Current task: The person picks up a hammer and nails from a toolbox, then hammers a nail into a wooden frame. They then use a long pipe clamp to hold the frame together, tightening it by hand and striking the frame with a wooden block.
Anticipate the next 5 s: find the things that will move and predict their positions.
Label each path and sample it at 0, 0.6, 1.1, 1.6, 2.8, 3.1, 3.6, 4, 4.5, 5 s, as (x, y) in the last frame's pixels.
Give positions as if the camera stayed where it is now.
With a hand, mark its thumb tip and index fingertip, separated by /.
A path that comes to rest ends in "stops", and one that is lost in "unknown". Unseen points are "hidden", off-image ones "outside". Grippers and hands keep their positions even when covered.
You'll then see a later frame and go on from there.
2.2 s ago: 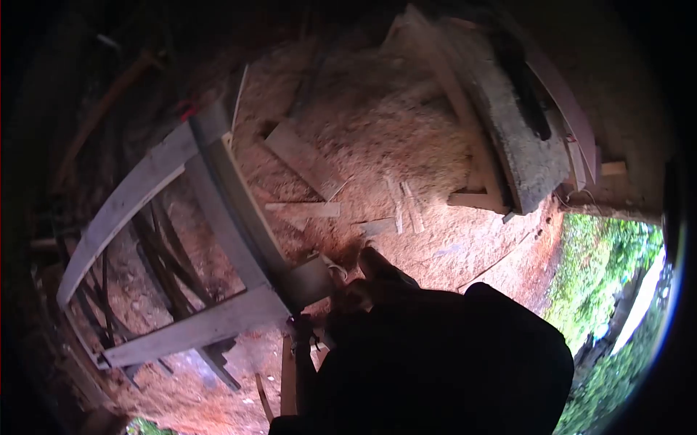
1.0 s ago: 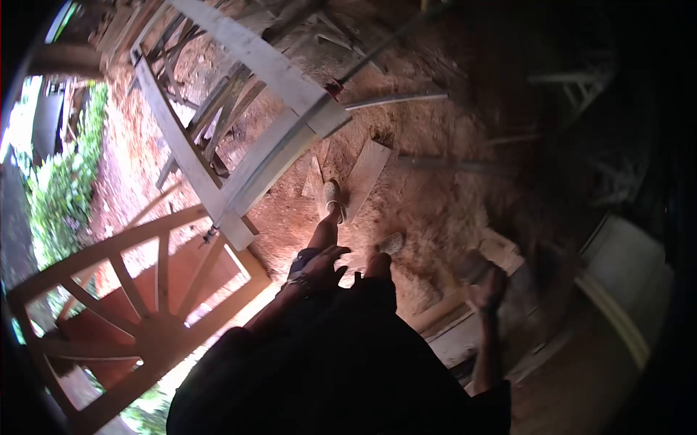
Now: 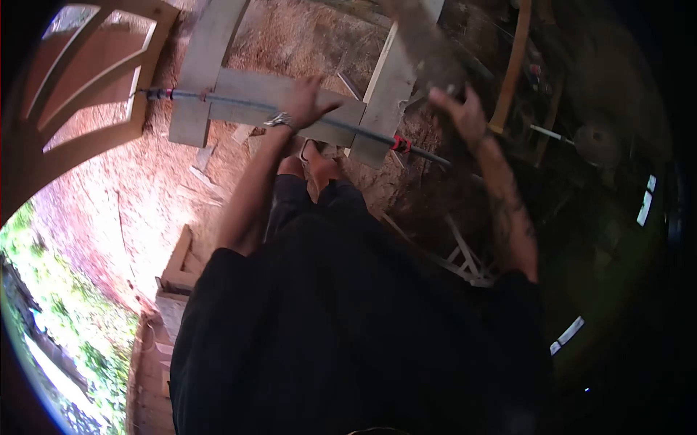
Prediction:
dark wooden block: (428, 49) (400, 25) (397, 77) (568, 134) (449, 121) (433, 110) (150, 40) (174, 36) (192, 36) (208, 26)
pipe clamp crank handle: (143, 94) (143, 94) (143, 94) (143, 94) (143, 94) (143, 94) (130, 86) (169, 98) (167, 97) (162, 93)
left hand: (335, 105)/(324, 75) (287, 118)/(287, 84) (289, 119)/(289, 83) (284, 113)/(292, 84) (283, 111)/(288, 85) (282, 110)/(286, 83) (119, 65)/(121, 67) (164, 88)/(154, 102) (154, 79)/(151, 92) (150, 76)/(149, 83)
right hand: (432, 95)/(435, 86) (411, 40)/(420, 55) (397, 99)/(403, 112) (572, 156)/(557, 156) (456, 136)/(446, 147) (437, 171)/(426, 176) (219, 136)/(235, 114) (235, 117)/(255, 105) (239, 116)/(269, 100) (268, 91)/(289, 71)

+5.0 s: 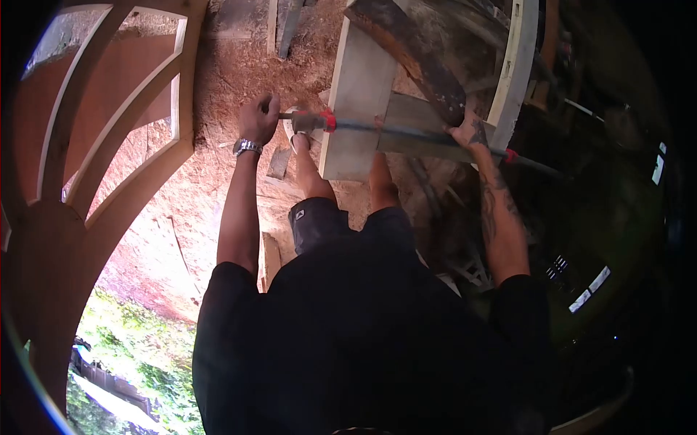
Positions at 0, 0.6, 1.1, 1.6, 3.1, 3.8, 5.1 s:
dark wooden block: (412, 52) (476, 205) (431, 234) (441, 267) (490, 237) (466, 76) outside
pipe clamp crank handle: (274, 113) (265, 114) (258, 119) (254, 119) (253, 119) (248, 116) (265, 109)
left hand: (277, 98)/(271, 106) (273, 102)/(274, 111) (270, 104)/(273, 114) (269, 104)/(273, 110) (267, 94)/(265, 105) (267, 89)/(264, 119) (359, 148)/(382, 162)
right hand: (446, 126)/(458, 104) (434, 257)/(434, 257) (433, 220)/(433, 226) (422, 250)/(421, 254) (459, 251)/(459, 256) (450, 150)/(452, 140) (265, 115)/(286, 119)

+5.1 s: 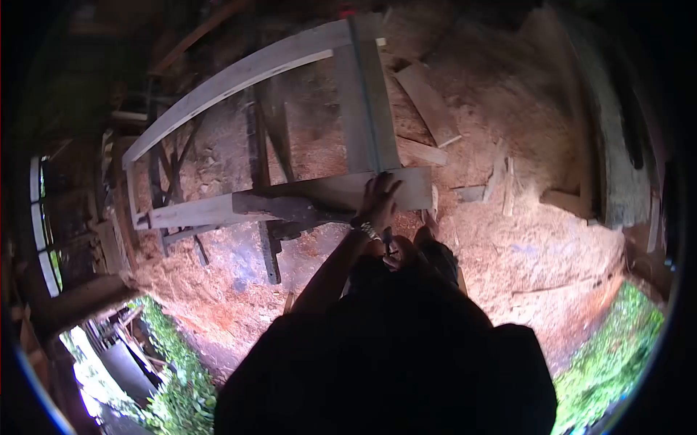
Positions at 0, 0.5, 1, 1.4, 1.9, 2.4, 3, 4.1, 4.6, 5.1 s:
pipe clamp crank handle: (390, 250) (389, 243) (390, 249) (384, 251) (385, 258) (381, 268) (380, 262) (401, 253) (393, 245) (384, 255)
left hand: (393, 203)/(399, 182) (401, 197)/(402, 172) (403, 200)/(412, 180) (406, 206)/(421, 185) (404, 203)/(420, 184) (406, 198)/(419, 183) (406, 201)/(419, 185) (399, 242)/(393, 238) (391, 242)/(388, 237) (394, 251)/(390, 245)
right hand: (386, 259)/(390, 243) (379, 249)/(391, 247) (385, 245)/(399, 246) (387, 250)/(385, 247) (392, 254)/(378, 257) (381, 259)/(379, 260) (388, 247)/(379, 257) (425, 264)/(423, 262) (431, 251)/(429, 250) (419, 236)/(421, 232)

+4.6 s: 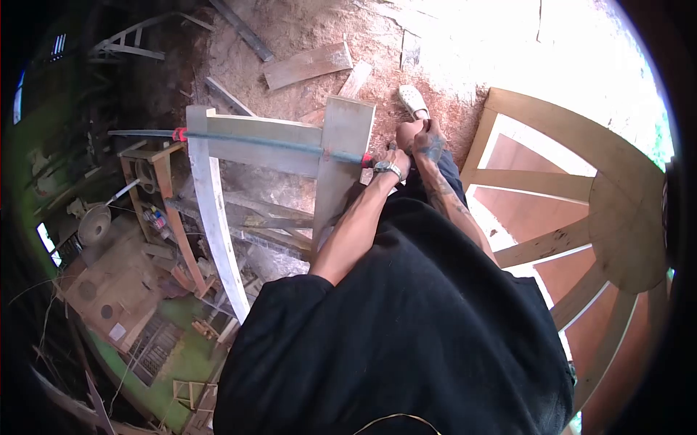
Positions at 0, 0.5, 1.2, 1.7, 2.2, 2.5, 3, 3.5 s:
dark wooden block: (346, 204) (346, 204) (315, 270) (507, 122) (435, 119) (436, 140) (423, 121) (284, 142)
pipe clamp crank handle: (409, 159) (420, 172) (405, 166) stops
left hand: (402, 161)/(398, 162) (408, 164)/(401, 165) (389, 253)/(391, 241) (334, 161)/(292, 158) (336, 149)/(288, 153) (336, 147)/(289, 152) (330, 147)/(285, 154) (348, 180)/(313, 177)
right hand: (425, 120)/(426, 123) (416, 125)/(413, 121) (362, 242)/(356, 230) (489, 142)/(492, 148) (455, 136)/(460, 140) (430, 151)/(431, 148) (459, 180)/(468, 184) (366, 155)/(360, 139)

